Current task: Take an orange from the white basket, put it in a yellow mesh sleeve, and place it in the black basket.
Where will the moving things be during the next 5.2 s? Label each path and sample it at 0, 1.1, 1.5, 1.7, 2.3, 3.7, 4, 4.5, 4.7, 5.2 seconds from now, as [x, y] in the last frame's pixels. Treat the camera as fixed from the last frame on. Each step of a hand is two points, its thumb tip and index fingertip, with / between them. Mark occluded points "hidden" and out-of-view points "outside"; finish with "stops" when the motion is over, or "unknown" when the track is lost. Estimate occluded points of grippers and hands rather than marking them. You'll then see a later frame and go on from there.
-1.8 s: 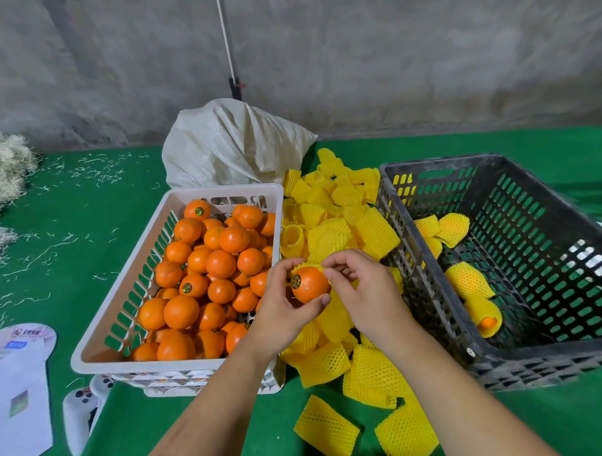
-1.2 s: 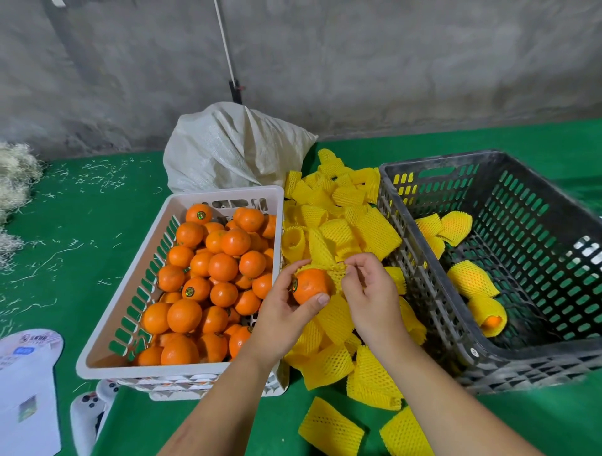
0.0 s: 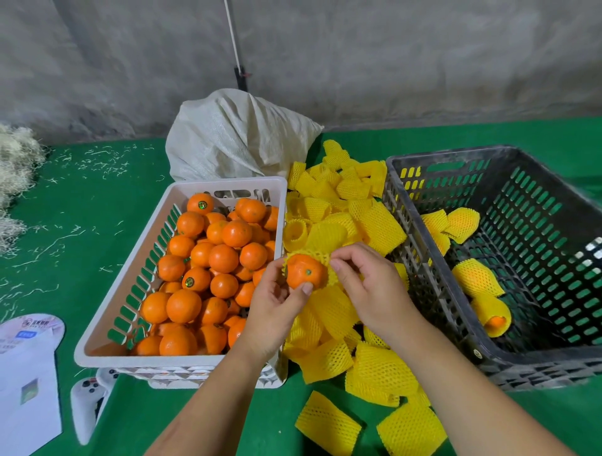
orange: [306, 272] [311, 277] [309, 278] [303, 273] [309, 274] [482, 206] stops
yellow mesh sleeve: [321, 246] [313, 254] [309, 260] [306, 261] [310, 268] [485, 204] stops
orange: [237, 332] [237, 332] [237, 332] [237, 332] [237, 332] hidden hidden [255, 262] [306, 264] [318, 292]
yellow mesh sleeve: hidden hidden hidden hidden hidden [338, 307] [334, 305] [340, 273] [356, 248] [330, 258]
left hand: [311, 281]/[302, 264] [321, 288]/[300, 255] [315, 283]/[295, 257] [312, 277]/[290, 256] [316, 285]/[293, 253] [275, 267]/[275, 251] unknown
right hand: [333, 259]/[329, 260] [330, 274]/[317, 258] [342, 269]/[330, 258] [334, 280]/[325, 271] [340, 282]/[331, 258] [403, 251]/[429, 211] [343, 306]/[342, 274] [350, 268]/[353, 250] [339, 262]/[372, 235] [343, 261]/[355, 252]

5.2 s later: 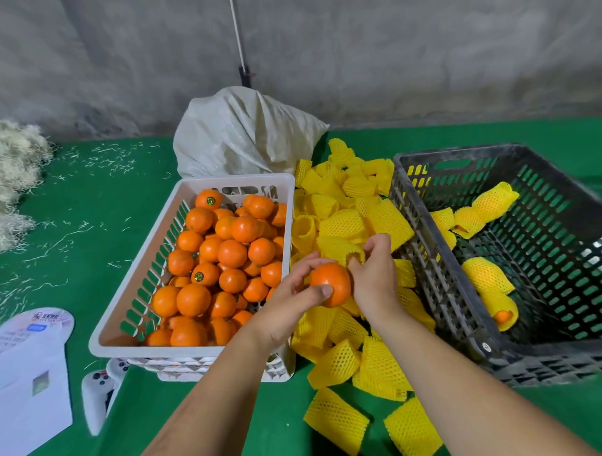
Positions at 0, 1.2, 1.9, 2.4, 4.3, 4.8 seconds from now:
orange: [330, 284] [315, 265] [313, 261] [334, 272] [477, 241] [477, 241]
yellow mesh sleeve: [340, 252] [318, 258] [313, 254] [335, 271] [477, 240] [477, 240]
left hand: [333, 285]/[335, 257] [323, 279]/[310, 249] [318, 278]/[304, 251] [336, 302]/[319, 257] unknown
right hand: [353, 256]/[365, 246] [338, 293]/[337, 272] [338, 277]/[328, 242] [312, 267]/[341, 233] unknown

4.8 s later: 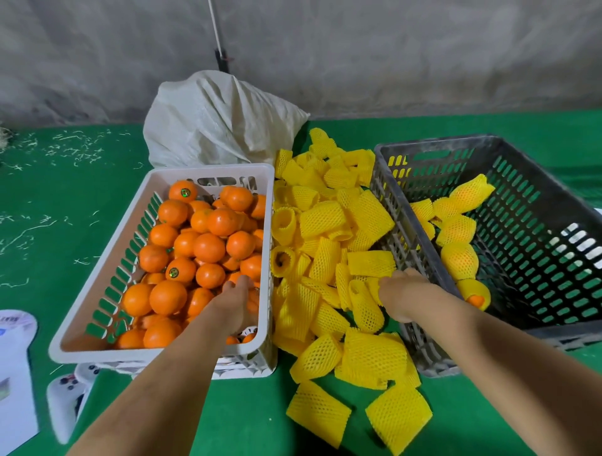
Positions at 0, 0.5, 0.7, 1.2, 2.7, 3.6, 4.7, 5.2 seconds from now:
orange: hidden [277, 263] [281, 281] [287, 276] [300, 266] [290, 259] hidden hidden
yellow mesh sleeve: [378, 288] [333, 259] [284, 251] [308, 245] [295, 251] [293, 258] hidden hidden
left hand: [257, 304]/[246, 280] [295, 275]/[276, 241] [295, 295]/[285, 259] [300, 287]/[292, 253] [313, 281]/[298, 242] [306, 276]/[275, 241] unknown
right hand: [401, 304]/[389, 293] [337, 258]/[349, 238] [301, 269]/[300, 256] [309, 258]/[305, 253] [329, 267]/[316, 236] [324, 283]/[315, 272] [427, 216]/[482, 192] [355, 279]/[354, 252]

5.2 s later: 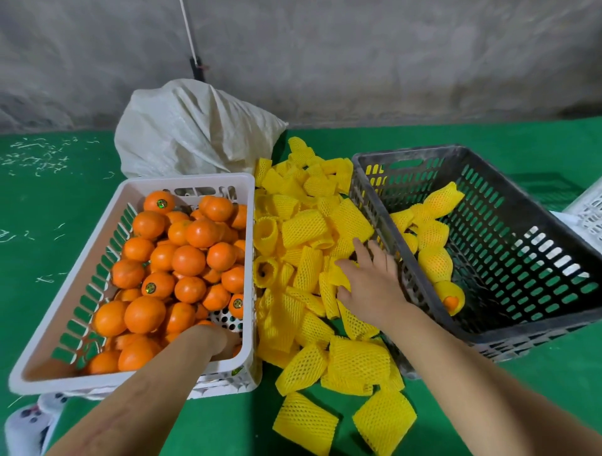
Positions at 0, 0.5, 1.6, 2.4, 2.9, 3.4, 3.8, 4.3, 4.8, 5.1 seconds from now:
orange: hidden hidden [296, 292] [270, 275] [279, 270] [275, 266] [297, 278] [296, 266] [286, 279] [291, 282]
yellow mesh sleeve: [360, 360] [355, 372] [299, 258] [281, 255] [283, 261] [275, 263] [295, 274] [294, 266] [291, 278] [296, 281]
right hand: [338, 287]/[337, 260] [324, 361]/[332, 307] [309, 264]/[308, 261] [289, 279]/[282, 270] [294, 293]/[281, 275] [303, 286]/[289, 269] [275, 294]/[308, 244] [300, 290]/[307, 228] [316, 277]/[308, 247] [316, 264]/[309, 259]

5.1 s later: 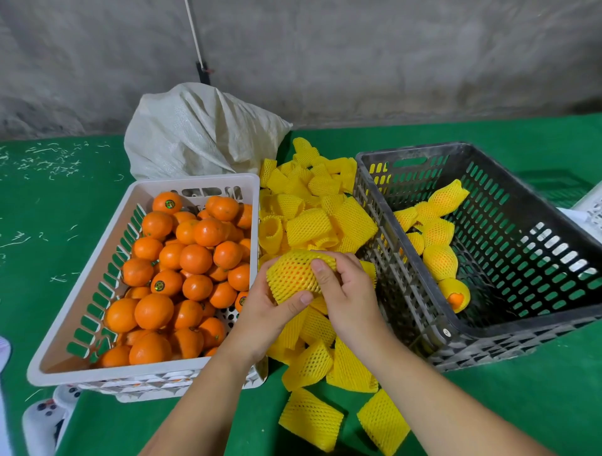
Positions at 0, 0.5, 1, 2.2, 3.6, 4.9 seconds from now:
orange: [295, 277] [318, 274] hidden hidden hidden hidden
yellow mesh sleeve: [299, 275] [318, 272] hidden hidden hidden hidden
orange: [242, 302] [242, 302] hidden [246, 256] [300, 279] [286, 262]
yellow mesh sleeve: [309, 227] [309, 227] [309, 227] [282, 224] [305, 250] [291, 239]
left hand: [310, 289]/[293, 256] [320, 292]/[301, 253] [248, 283]/[225, 256] [251, 279]/[232, 241] [294, 283]/[304, 267] [294, 264]/[281, 252]
right hand: [319, 259]/[312, 255] [299, 280]/[313, 253] [389, 231]/[448, 192] [298, 241]/[293, 229] [313, 271]/[312, 257] [302, 272]/[299, 240]

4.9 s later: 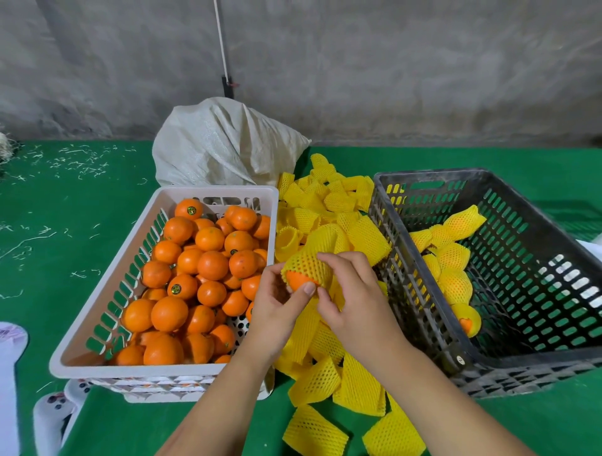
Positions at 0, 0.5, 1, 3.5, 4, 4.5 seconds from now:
yellow mesh sleeve: [313, 255] [306, 255] [302, 262] hidden hidden hidden
orange: [244, 264] [244, 264] [244, 264] [244, 264] [244, 264] [249, 280]
yellow mesh sleeve: hidden hidden hidden [362, 319] [331, 298] [329, 290]
left hand: [312, 279]/[298, 266] [315, 281]/[292, 256] [313, 284]/[295, 253] [265, 308]/[258, 272] [255, 305]/[262, 272] [263, 286]/[237, 274]
right hand: [320, 287]/[318, 256] [325, 277]/[314, 271] [323, 283]/[314, 250] [367, 333]/[363, 321] [346, 292]/[347, 280] [348, 287]/[350, 280]

